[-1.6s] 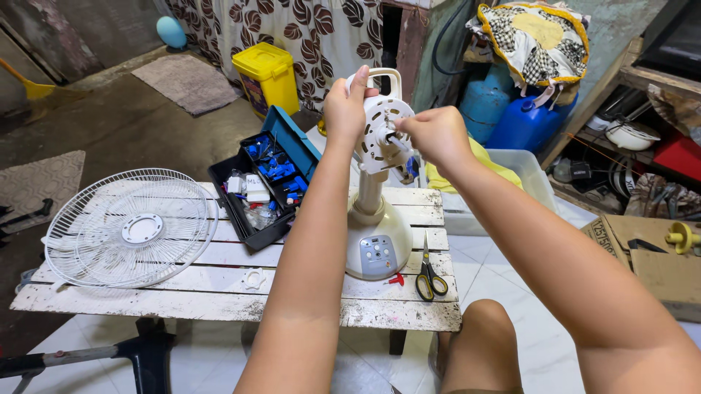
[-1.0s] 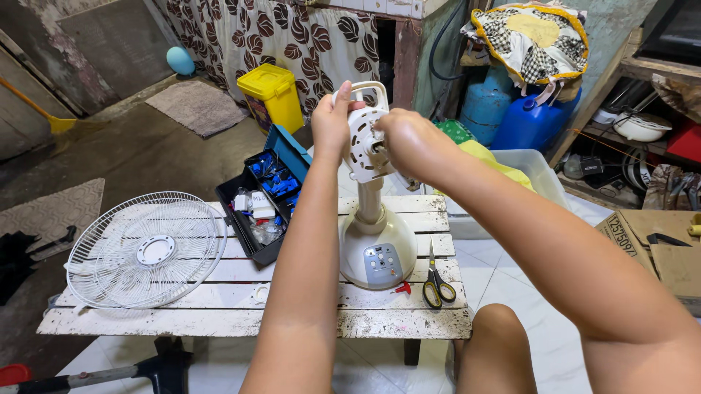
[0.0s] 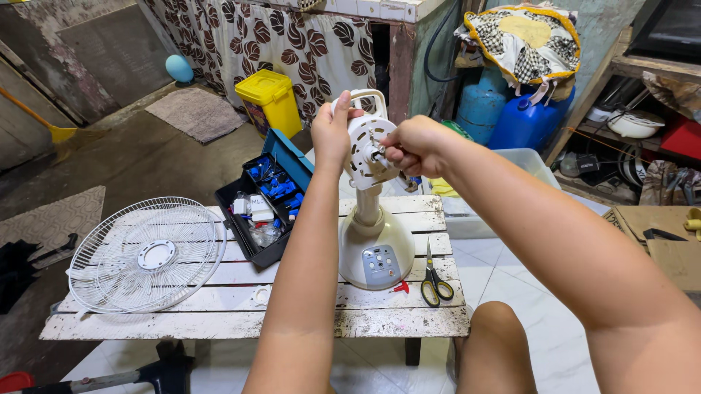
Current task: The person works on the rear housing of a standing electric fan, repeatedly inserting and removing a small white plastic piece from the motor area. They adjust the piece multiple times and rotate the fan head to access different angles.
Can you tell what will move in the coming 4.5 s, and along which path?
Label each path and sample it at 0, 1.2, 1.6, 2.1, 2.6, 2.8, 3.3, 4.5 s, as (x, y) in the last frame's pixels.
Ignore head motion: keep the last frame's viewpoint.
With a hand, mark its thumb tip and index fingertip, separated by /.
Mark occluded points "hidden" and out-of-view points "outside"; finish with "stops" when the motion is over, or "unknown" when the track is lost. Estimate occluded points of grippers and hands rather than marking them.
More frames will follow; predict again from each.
right hand: (381, 139)/(387, 146) (397, 159)/(395, 153) (386, 146)/(393, 145) (387, 141)/(392, 148) (396, 163)/(399, 157) (388, 144)/(393, 143) (394, 147)/(400, 145) (403, 155)/(391, 138)

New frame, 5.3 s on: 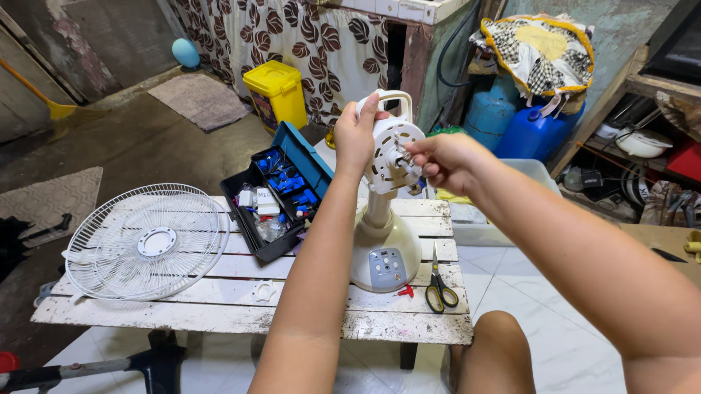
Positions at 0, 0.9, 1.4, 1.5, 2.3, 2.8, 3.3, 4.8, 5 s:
left hand: (375, 96)/(379, 111) (373, 97)/(378, 112) (372, 98)/(377, 112) (372, 98)/(377, 113) (391, 152)/(392, 138) (396, 156)/(398, 139) (396, 152)/(396, 142) (384, 139)/(389, 131) (388, 142)/(391, 130)
right hand: (408, 145)/(419, 156) (426, 166)/(420, 155) (423, 162)/(414, 145) (417, 158)/(415, 148) (405, 142)/(399, 150) (402, 144)/(403, 158) (405, 129)/(420, 140) (410, 154)/(414, 151) (406, 153)/(415, 161)

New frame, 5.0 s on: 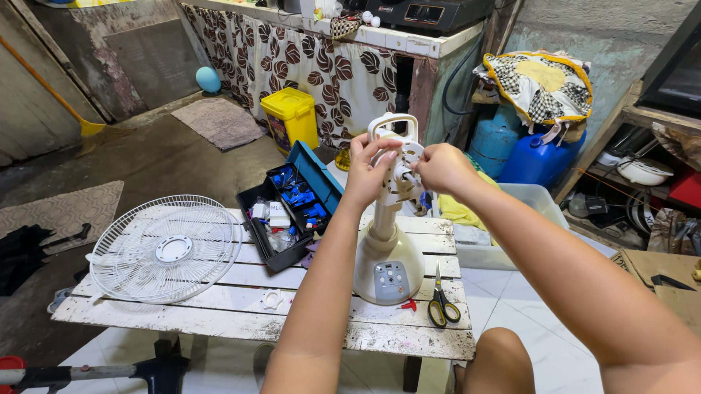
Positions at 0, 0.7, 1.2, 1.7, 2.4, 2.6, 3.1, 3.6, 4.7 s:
left hand: (395, 155)/(398, 144) (395, 158)/(400, 141) (397, 159)/(401, 142) (395, 158)/(398, 141) (409, 172)/(411, 158) (409, 173)/(412, 157) (404, 173)/(406, 149) (394, 167)/(390, 147) (393, 167)/(388, 147)
right hand: (412, 166)/(420, 174) (417, 167)/(412, 176) (416, 161)/(420, 155) (424, 180)/(425, 173) (416, 161)/(410, 170) (418, 159)/(421, 183) (418, 162)/(428, 167) (418, 167)/(424, 176) (417, 163)/(423, 175)

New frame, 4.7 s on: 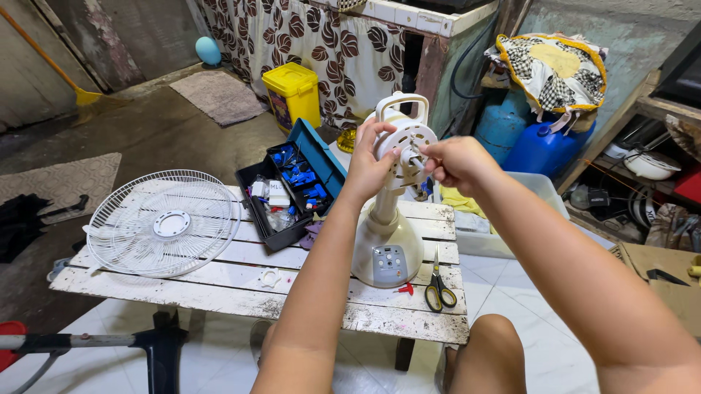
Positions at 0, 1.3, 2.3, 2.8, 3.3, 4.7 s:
small metal screwdriver: (419, 149) (417, 151) (414, 149) (418, 150) (442, 175) (430, 184)
right hand: (422, 149)/(428, 161) (423, 148)/(420, 160) (420, 150)/(425, 160) (426, 149)/(422, 159) (450, 179)/(445, 183) (439, 183)/(434, 189)

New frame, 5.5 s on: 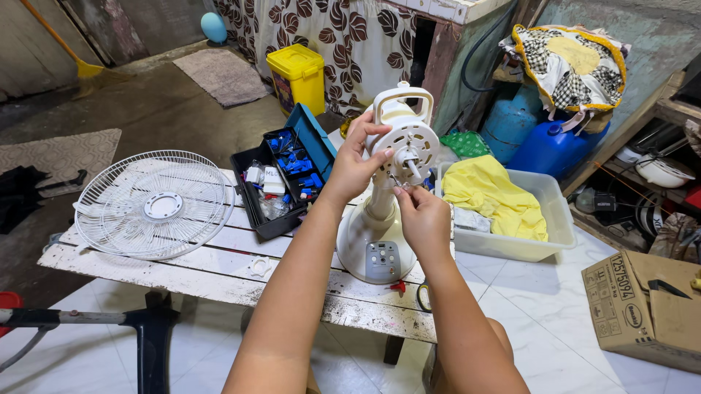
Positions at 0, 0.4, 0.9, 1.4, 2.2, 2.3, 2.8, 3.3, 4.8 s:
white electric fan body: (382, 192) (381, 190) (381, 191) (385, 191) (389, 190) (389, 190) (394, 185) (396, 184) (384, 186)
left hand: (391, 154)/(389, 132) (392, 157)/(390, 134) (392, 158)/(390, 135) (388, 186)/(397, 173) (392, 185)/(392, 173) (392, 184)/(393, 173) (390, 182)/(393, 174) (391, 184)/(392, 175) (402, 112)/(380, 75)
right hand: (397, 190)/(399, 192) (397, 191)/(401, 192) (395, 192)/(402, 203) (402, 183)/(396, 195) (398, 186)/(395, 196) (402, 179)/(398, 191) (397, 189)/(402, 184) (395, 198)/(416, 199) (400, 195)/(404, 196)

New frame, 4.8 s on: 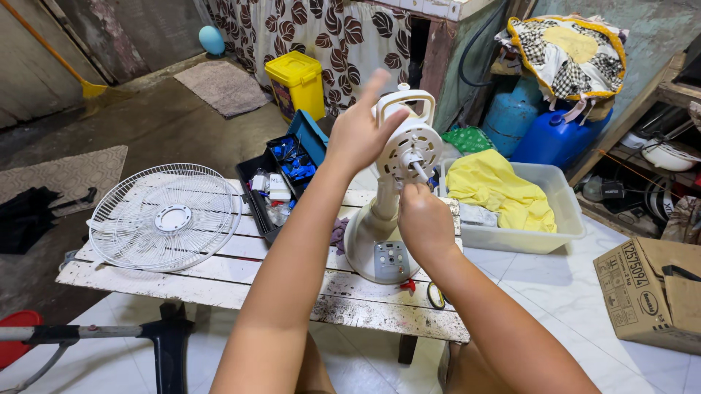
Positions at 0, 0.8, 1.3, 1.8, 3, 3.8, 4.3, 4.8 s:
left hand: (402, 117)/(378, 82) (423, 124)/(400, 116) (419, 134)/(401, 95) (396, 157)/(409, 141) (397, 200)/(401, 187) (398, 196)/(397, 183) stops
right hand: (404, 198)/(408, 199) (405, 194)/(393, 198) (401, 196)/(396, 203) (405, 197)/(404, 195) (412, 200)/(412, 204) (411, 191)/(393, 202) (401, 190)/(407, 199) (402, 207)/(432, 197)

